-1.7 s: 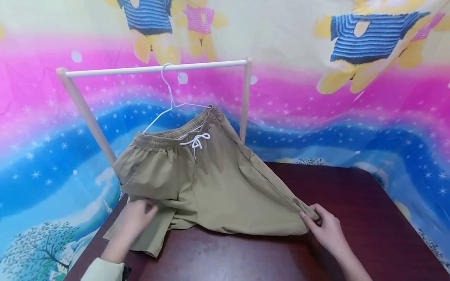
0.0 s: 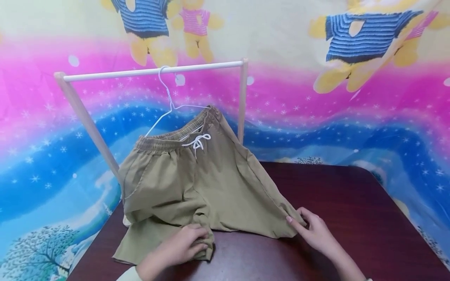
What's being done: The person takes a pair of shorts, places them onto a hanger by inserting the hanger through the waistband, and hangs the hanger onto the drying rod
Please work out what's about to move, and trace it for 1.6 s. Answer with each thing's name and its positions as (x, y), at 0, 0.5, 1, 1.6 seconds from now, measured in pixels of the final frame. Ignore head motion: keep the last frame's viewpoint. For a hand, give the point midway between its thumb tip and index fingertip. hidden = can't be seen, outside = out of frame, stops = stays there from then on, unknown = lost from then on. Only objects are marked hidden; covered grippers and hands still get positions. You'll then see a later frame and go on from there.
left hand: (208, 248) (242, 234) (254, 213) (252, 220)
right hand: (292, 219) (298, 190) (279, 198) (283, 205)

